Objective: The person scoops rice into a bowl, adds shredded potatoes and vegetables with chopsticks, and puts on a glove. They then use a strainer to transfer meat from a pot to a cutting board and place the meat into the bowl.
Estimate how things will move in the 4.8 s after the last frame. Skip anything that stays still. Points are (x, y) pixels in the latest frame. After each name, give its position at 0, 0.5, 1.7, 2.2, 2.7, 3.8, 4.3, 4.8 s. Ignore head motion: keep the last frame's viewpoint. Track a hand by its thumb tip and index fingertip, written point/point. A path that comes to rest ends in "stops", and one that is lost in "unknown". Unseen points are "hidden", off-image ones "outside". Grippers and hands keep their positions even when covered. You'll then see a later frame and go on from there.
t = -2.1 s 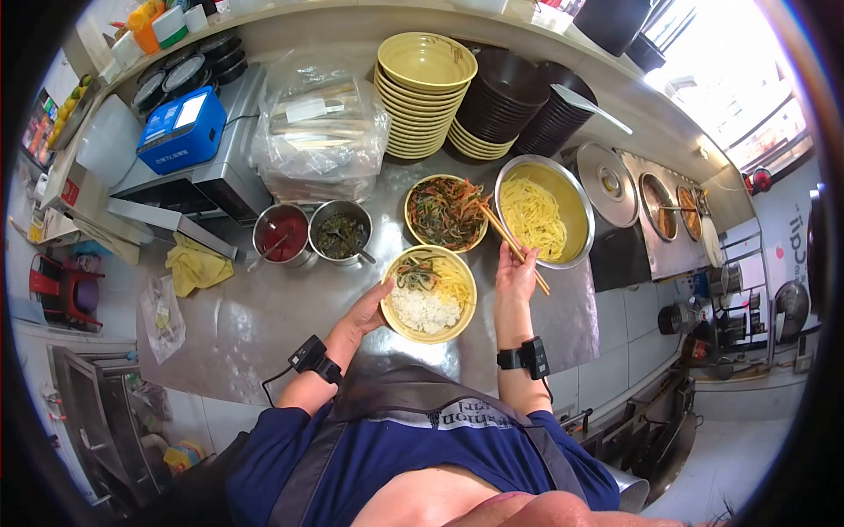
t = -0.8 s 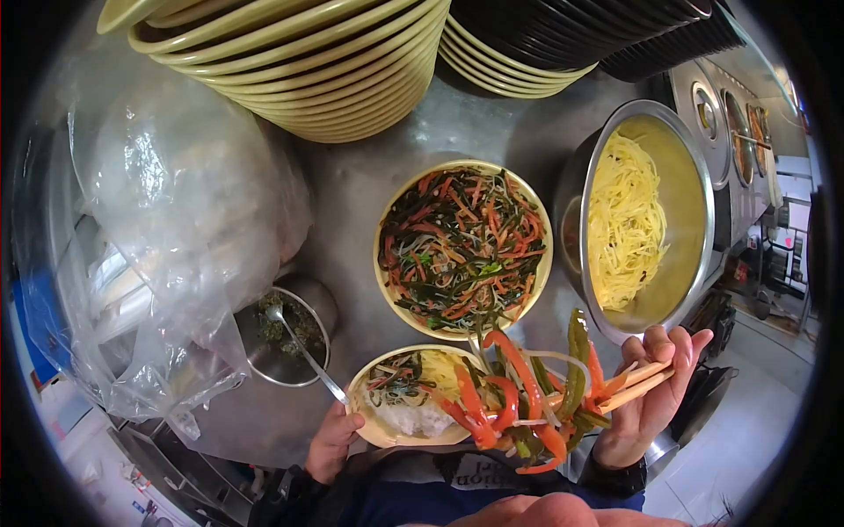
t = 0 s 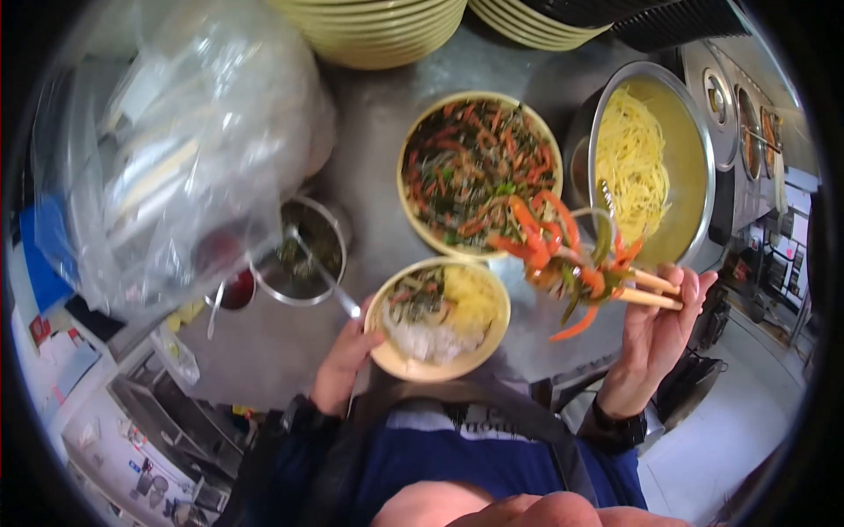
yellow bowl of rice and vegetables: (437, 318) (453, 334) (446, 337) (458, 333) (468, 334) (448, 340) (522, 414) (726, 366)
pair of wooden chopsticks: (630, 287) (558, 376) (580, 288) (636, 313) (652, 446) (578, 325) (588, 336) hidden
clump of seaweed and carrot salad: (567, 257) (445, 308) (429, 298) hidden hidden hidden hidden hidden
clump of seaweed and carrot salad: hidden hidden hidden (564, 203) (523, 408) (436, 305) hidden hidden
left hand: (381, 334)/(386, 296) (399, 339)/(411, 294) (382, 340)/(408, 298) (394, 332)/(417, 295) (406, 335)/(430, 295) (384, 348)/(412, 311) (465, 452)/(479, 388) (724, 381)/(725, 360)
right hand: (711, 279)/(688, 298) (578, 373)/(560, 372) (630, 288)/(602, 287) (688, 325)/(658, 320) (720, 437)/(683, 444) (578, 297)/(571, 287) (619, 377)/(630, 338) (683, 411)/(681, 405)

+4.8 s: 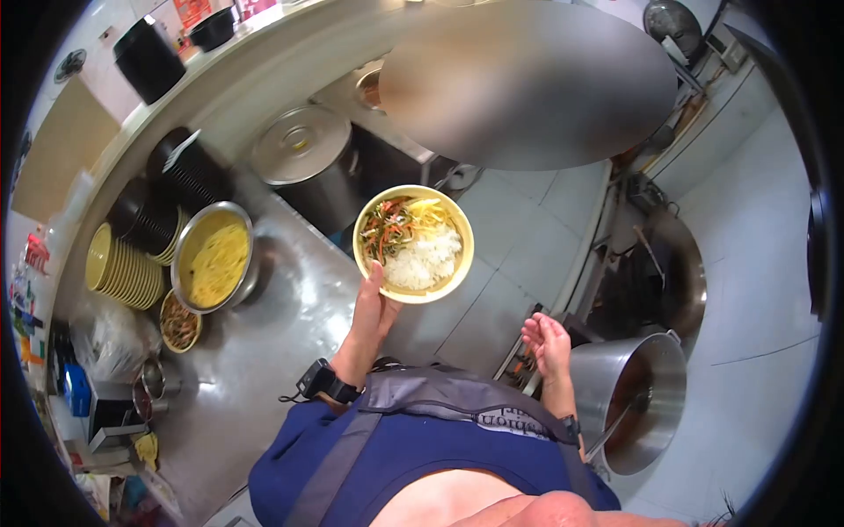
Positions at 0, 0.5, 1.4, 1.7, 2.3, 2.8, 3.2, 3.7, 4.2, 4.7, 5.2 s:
yellow bowl of rice and vegetables: (413, 244) (496, 107) (488, 72) stops
left hand: (375, 261)/(394, 245) (484, 109)/(492, 108) (545, 80)/(540, 85) (560, 66)/(554, 64) (541, 50)/(538, 47) (543, 16)/(529, 13) (523, 15)/(525, 8) (526, 16)/(519, 14) (534, 35)/(525, 38) (533, 46)/(524, 42) (525, 54)/(520, 56)
right hand: (544, 318)/(537, 317) (614, 221)/(608, 220) (589, 83)/(585, 84) (560, 67)/(560, 68) (548, 48)/(548, 49) (546, 31)/(543, 29) (548, 35)/(545, 34) (546, 43)/(543, 42) (551, 37)/(549, 32) (552, 47)/(548, 41) (544, 40)/(542, 37)

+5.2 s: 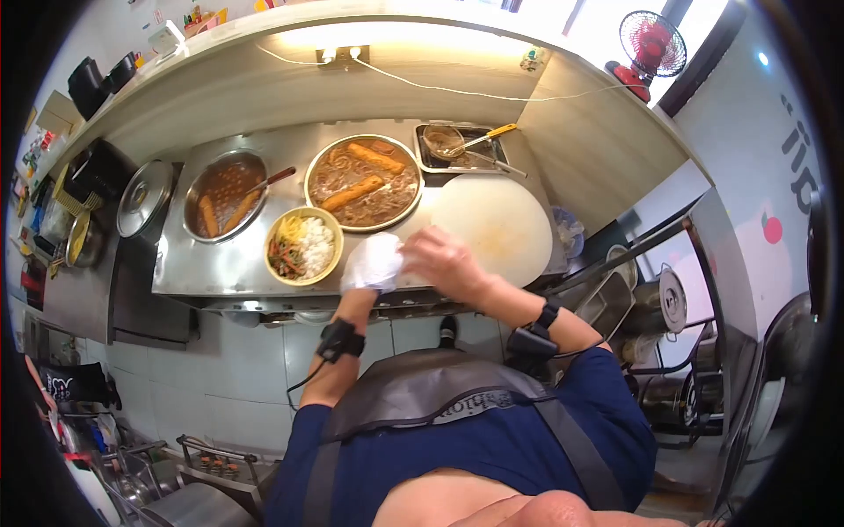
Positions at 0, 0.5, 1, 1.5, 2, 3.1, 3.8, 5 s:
wire mesh strainer: (455, 146) (453, 145) (436, 141) (382, 187) (377, 188) (388, 191) (386, 193) (376, 172)
left hand: (403, 254)/(396, 250) (374, 205)/(390, 210) (258, 318)/(262, 329) (228, 273)/(227, 280) (247, 253)/(245, 258) (277, 257)/(273, 265) (274, 275)/(270, 284) (274, 278)/(270, 285)
right hand: (409, 266)/(405, 254) (506, 170)/(504, 161) (491, 164)/(487, 156) (454, 202)/(442, 187) (439, 205)/(424, 190) (410, 189)/(421, 191) (413, 188)/(418, 200) (416, 206)/(417, 217)

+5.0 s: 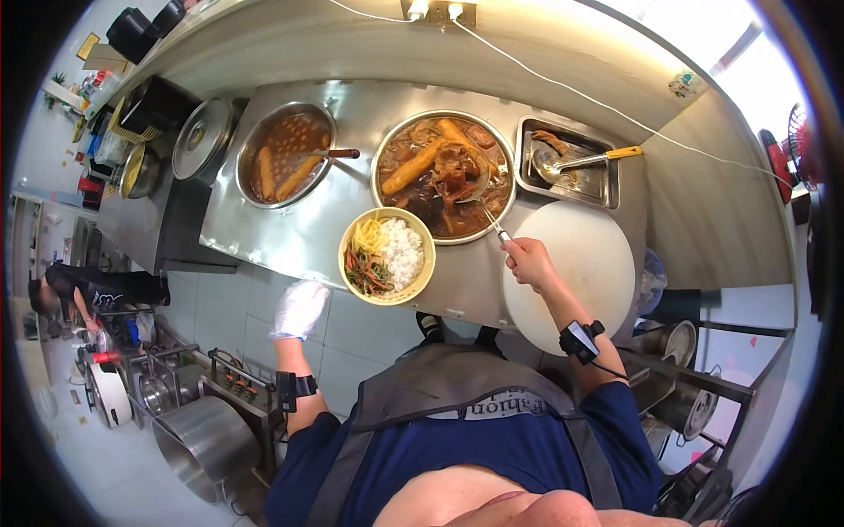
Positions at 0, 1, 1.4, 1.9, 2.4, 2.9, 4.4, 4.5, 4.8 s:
wire mesh strainer: (471, 184) (475, 177) (474, 178) (480, 183) (490, 178) (490, 178) (507, 206) (551, 232) (591, 270)
brown sausage: hidden hidden hidden hidden hidden hidden (466, 135) (466, 135) (499, 165)
portion of braised meat: (456, 171) (464, 168) (469, 165) (472, 171) (477, 168) (476, 162) (490, 180) (532, 201) (569, 256)
left hand: (324, 292)/(319, 294) (417, 188)/(411, 170) (451, 176)/(452, 155) (461, 175)/(459, 167) (429, 155)/(422, 147) (477, 186)/(451, 149) (470, 135)/(477, 125) (472, 138)/(480, 128) (500, 165)/(509, 158)
right hand: (506, 244)/(503, 255) (488, 246)/(488, 259) (480, 245)/(476, 258) (486, 256)/(483, 269) (497, 252)/(493, 261) (495, 257)/(487, 255) (533, 303)/(523, 302) (562, 330)/(553, 326) (592, 362)/(602, 347)

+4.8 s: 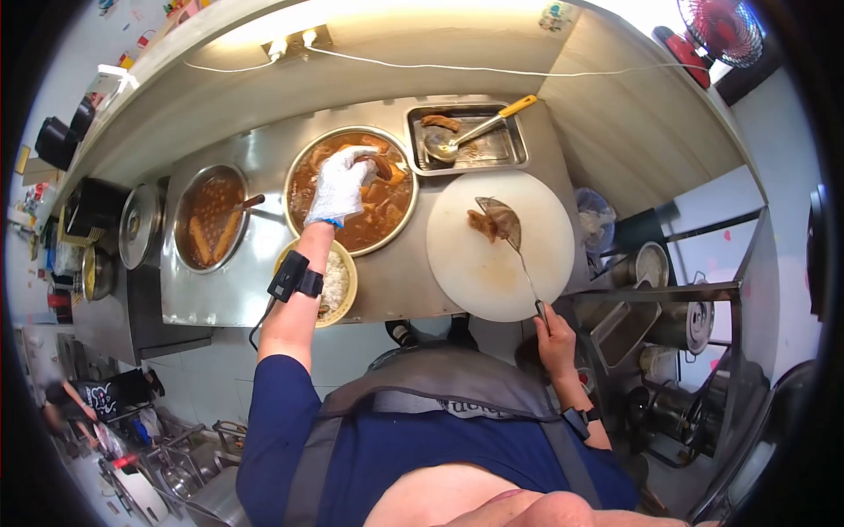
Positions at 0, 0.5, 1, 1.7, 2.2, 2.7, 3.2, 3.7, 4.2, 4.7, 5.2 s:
wire mesh strainer: (504, 229) (544, 228) (533, 212) (370, 226) (358, 216) (352, 215) (376, 217) (378, 213) (372, 222) (369, 227) (364, 220)
brown sausage: (377, 163) (464, 180) (471, 198) stops
left hand: (368, 164)/(375, 154) (464, 180)/(470, 176) (451, 206)/(459, 189) (276, 215)/(282, 200) (273, 221)/(280, 205) (266, 221)/(274, 203) (268, 221)/(276, 204) (266, 219)/(274, 202) (258, 222)/(266, 206) stops
right hand: (540, 319)/(545, 301) (556, 322)/(560, 310) (557, 315)/(549, 308) (430, 254)/(427, 237) (406, 236)/(404, 225) (401, 235)/(401, 223) (408, 222)/(407, 210) (398, 215)/(413, 215) (385, 217)/(395, 229) (394, 219)/(393, 237) (398, 216)/(396, 234)

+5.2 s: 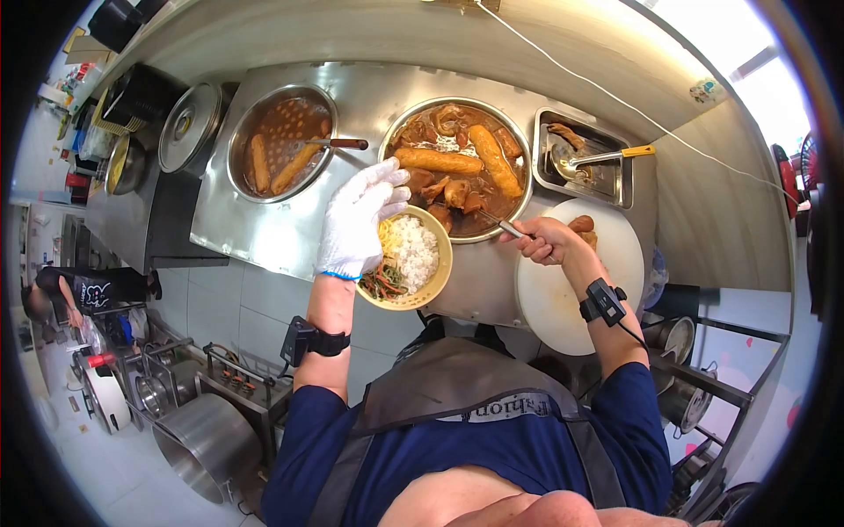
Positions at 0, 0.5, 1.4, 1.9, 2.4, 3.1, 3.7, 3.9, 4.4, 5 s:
wire mesh strainer: (477, 212) (454, 189) (491, 166) (498, 159) (508, 160) (503, 163) (514, 167) (519, 170) (519, 184) (506, 184)
portion of braised meat: (455, 195) (440, 177) (482, 154) (491, 140) (501, 147) (499, 150) (506, 154) (512, 158) (514, 166) (495, 168)
small piece of braised meat: hidden hidden hidden hidden hidden hidden hidden hidden (489, 170) (445, 145)
left hand: (384, 185)/(392, 165) (391, 186)/(397, 167) (437, 162)/(439, 148) (490, 160)/(465, 123) (466, 149)/(463, 124) (479, 150)/(462, 134) (456, 159)/(445, 143) (485, 170)/(496, 144) (479, 179)/(493, 172) (457, 161)/(450, 137)
right hand: (516, 222)/(506, 240) (516, 228)/(501, 242) (531, 243)/(532, 256) (522, 231)/(522, 238) (530, 235)/(529, 248) (521, 246)/(516, 256) (525, 246)/(521, 261) (524, 250)/(521, 264) (521, 256)/(513, 264) (523, 273)/(512, 275)

